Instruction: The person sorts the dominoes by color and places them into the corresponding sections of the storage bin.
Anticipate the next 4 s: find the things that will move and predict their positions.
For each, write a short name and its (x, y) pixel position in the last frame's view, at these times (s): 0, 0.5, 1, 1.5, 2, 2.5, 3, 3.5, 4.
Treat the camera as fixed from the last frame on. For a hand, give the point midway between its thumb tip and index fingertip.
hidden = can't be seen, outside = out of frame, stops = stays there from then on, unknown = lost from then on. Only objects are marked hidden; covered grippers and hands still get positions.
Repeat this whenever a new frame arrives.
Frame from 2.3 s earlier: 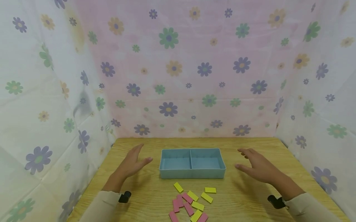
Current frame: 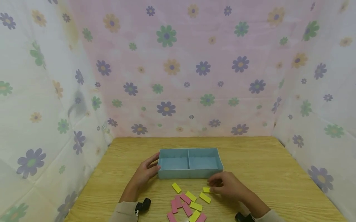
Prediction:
yellow domino: (208, 190) (206, 190) (204, 191) (204, 191) (206, 191) (206, 190) (203, 183) (196, 174) (189, 167)
right hand: (212, 188) (208, 190) (206, 193) (208, 194) (208, 192) (208, 189) (204, 182) (198, 172) (191, 164)

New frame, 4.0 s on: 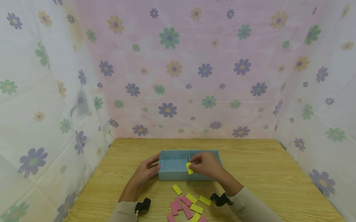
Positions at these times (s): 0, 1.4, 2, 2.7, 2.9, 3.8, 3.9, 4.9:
yellow domino: (190, 168) (172, 157) (167, 161) (165, 164) (164, 165) stops
right hand: (192, 166) (175, 157) (171, 160) (171, 163) (170, 165) (169, 162) (168, 162) (168, 158)

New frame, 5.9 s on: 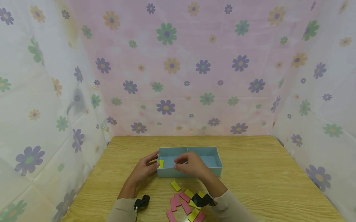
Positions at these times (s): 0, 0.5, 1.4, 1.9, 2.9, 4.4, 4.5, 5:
right hand: (176, 165) (182, 171) (179, 184) (177, 187) (178, 189) (177, 186) (177, 185) (177, 178)

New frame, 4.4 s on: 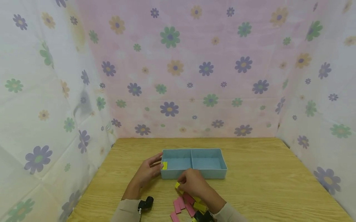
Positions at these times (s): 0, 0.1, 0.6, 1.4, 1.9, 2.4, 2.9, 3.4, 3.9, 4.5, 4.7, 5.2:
yellow domino: (179, 187) (179, 186) (179, 180) (177, 166) (176, 156) (174, 152) (171, 158) (171, 163) (170, 166) stops
right hand: (180, 187) (181, 187) (180, 180) (179, 165) (179, 155) (177, 152) (176, 159) (176, 164) (176, 166) (174, 158) stops

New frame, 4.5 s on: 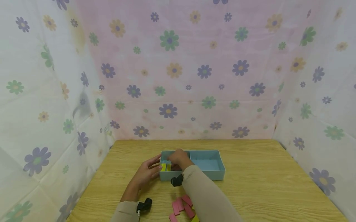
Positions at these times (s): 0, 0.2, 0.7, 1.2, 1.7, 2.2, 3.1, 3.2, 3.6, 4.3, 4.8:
right hand: (173, 159) (172, 158) (172, 157) (170, 155) (175, 153) (189, 153) (205, 173) (206, 176) (209, 189) (209, 200) (208, 198)

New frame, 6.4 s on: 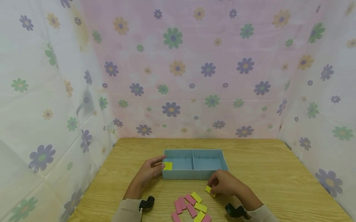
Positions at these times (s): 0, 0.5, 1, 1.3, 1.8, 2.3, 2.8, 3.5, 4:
yellow domino: (210, 191) (209, 189) (206, 182) (206, 177) (204, 166) (202, 156) (198, 151) (189, 146) (184, 147)
right hand: (213, 192) (211, 188) (209, 181) (209, 175) (207, 164) (206, 155) (201, 150) (192, 145) (187, 147)

